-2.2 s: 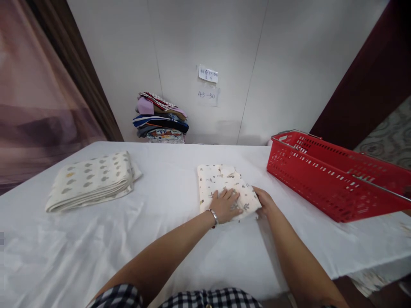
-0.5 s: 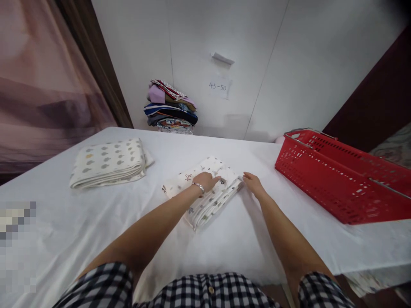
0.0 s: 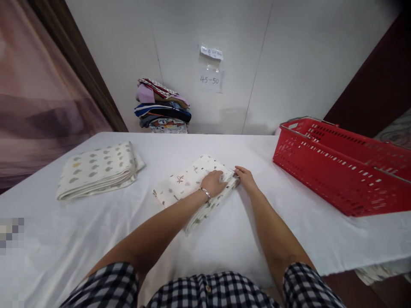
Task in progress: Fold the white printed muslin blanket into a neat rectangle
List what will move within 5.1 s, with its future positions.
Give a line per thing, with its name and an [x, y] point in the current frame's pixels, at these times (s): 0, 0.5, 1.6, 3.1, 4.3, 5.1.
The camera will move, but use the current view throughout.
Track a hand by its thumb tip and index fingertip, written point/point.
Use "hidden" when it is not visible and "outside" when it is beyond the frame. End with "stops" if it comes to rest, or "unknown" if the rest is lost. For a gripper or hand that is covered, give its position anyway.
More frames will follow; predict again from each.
left hand: [226, 184]/[224, 174] [233, 177]/[223, 176] [234, 184]/[232, 180] [237, 182]/[235, 178] [224, 192]/[223, 185] [226, 195]/[230, 187]
right hand: [235, 170]/[234, 167] [235, 168]/[235, 162] [236, 172]/[237, 178] [238, 168]/[236, 173] stops

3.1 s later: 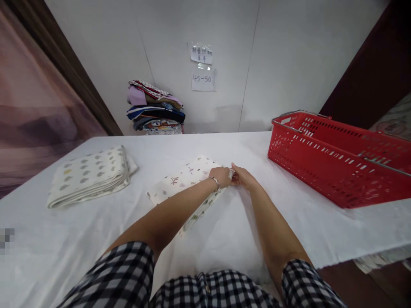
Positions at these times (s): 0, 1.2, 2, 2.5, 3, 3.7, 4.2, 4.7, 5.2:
white printed muslin blanket: [191, 189] [192, 188] [191, 188] [193, 188] [194, 190] [192, 186] [182, 188] stops
left hand: [230, 180]/[228, 176] [217, 190]/[217, 183] [219, 193]/[224, 185] [209, 227]/[215, 204] [189, 239]/[190, 217] [155, 175]/[153, 166] [203, 174]/[203, 177] [212, 174]/[212, 178] [216, 182]/[215, 185]
right hand: [231, 165]/[229, 171] [230, 171]/[230, 172] [229, 172]/[229, 172] [229, 173]/[229, 170] [231, 177]/[231, 169] [223, 185]/[225, 175] [220, 174]/[218, 177] [217, 177]/[216, 176] [217, 174]/[215, 178]

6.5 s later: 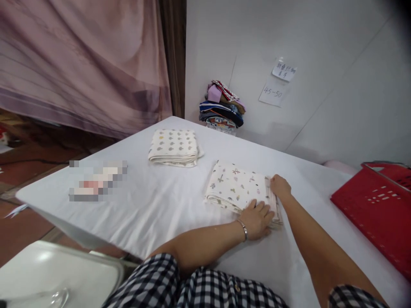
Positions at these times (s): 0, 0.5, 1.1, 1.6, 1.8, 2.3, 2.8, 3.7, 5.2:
left hand: [272, 232]/[274, 213] [254, 238]/[255, 234] [206, 204]/[206, 200] [208, 201]/[207, 201] [207, 201]/[207, 198] [204, 202]/[205, 197] [207, 199]/[210, 193] [219, 199]/[223, 195] [222, 200]/[223, 198]
right hand: [273, 179]/[272, 179] [243, 193]/[241, 184] [219, 207]/[215, 191] [220, 204]/[215, 192] [219, 202]/[214, 192] [216, 203]/[213, 192] [225, 207]/[221, 195] [262, 212]/[255, 208] [263, 212]/[258, 206]

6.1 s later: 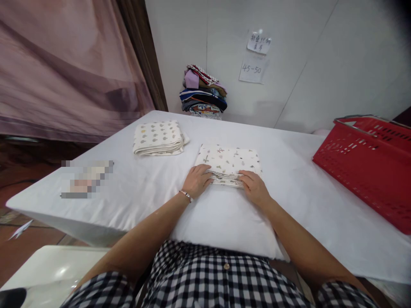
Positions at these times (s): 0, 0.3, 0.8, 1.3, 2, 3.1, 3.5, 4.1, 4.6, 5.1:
white printed muslin blanket: [228, 165] [228, 166] [227, 165] [227, 165] [227, 165] [227, 164] [226, 166] [225, 153] [221, 150] [221, 149]
left hand: [212, 179]/[213, 176] [211, 176]/[212, 178] [210, 179]/[211, 180] [208, 177]/[209, 174] [207, 179]/[211, 176] [206, 163]/[204, 158] [205, 158]/[198, 155] [213, 137]/[209, 131] [244, 167]/[241, 164] [240, 165]/[240, 166]
right hand: [245, 181]/[237, 179] [242, 182]/[236, 179] [240, 184]/[236, 179] [241, 182]/[236, 176] [242, 185]/[236, 178] [255, 164]/[254, 160] [249, 160]/[257, 151] [253, 155]/[258, 151] [257, 153]/[256, 148] [254, 151]/[250, 147]

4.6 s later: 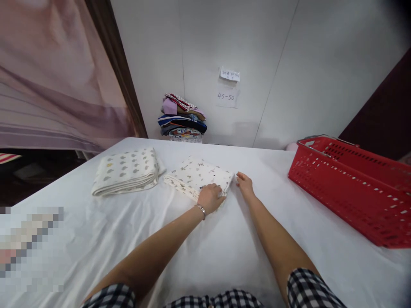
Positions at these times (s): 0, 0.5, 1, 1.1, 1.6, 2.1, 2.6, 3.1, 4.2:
left hand: [225, 197]/[221, 194] [221, 195]/[221, 196] [221, 200]/[221, 197] [222, 200]/[221, 197] [224, 203]/[222, 198] [221, 199]/[219, 199] [222, 199]/[220, 198] [221, 200]/[220, 200] [195, 202]/[197, 199]
right hand: [237, 178]/[237, 172] [235, 176]/[231, 171] [234, 178]/[230, 171] [234, 178]/[230, 171] [236, 178]/[231, 171] [234, 175]/[231, 172] [234, 174]/[231, 173] [238, 175]/[234, 174] [211, 189]/[206, 188]

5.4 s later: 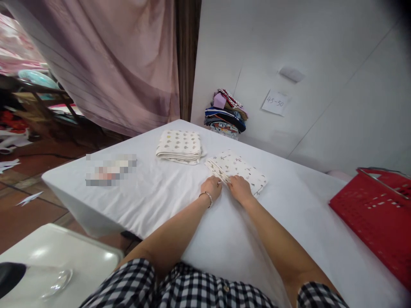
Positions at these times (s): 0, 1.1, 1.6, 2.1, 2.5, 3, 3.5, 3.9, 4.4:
left hand: [220, 184]/[222, 183] [222, 184]/[222, 184] [222, 184]/[222, 183] [220, 176]/[220, 173] [220, 167]/[224, 169] [214, 155]/[213, 157] [211, 161]/[206, 153] [219, 157]/[221, 151] [224, 169]/[223, 165]
right hand: [229, 183]/[230, 183] [231, 183]/[228, 175] [230, 185]/[227, 176] [231, 182]/[229, 173] [231, 182]/[229, 173] [231, 186]/[225, 175] [234, 195]/[226, 182] [234, 196]/[226, 184] [235, 202]/[227, 189]

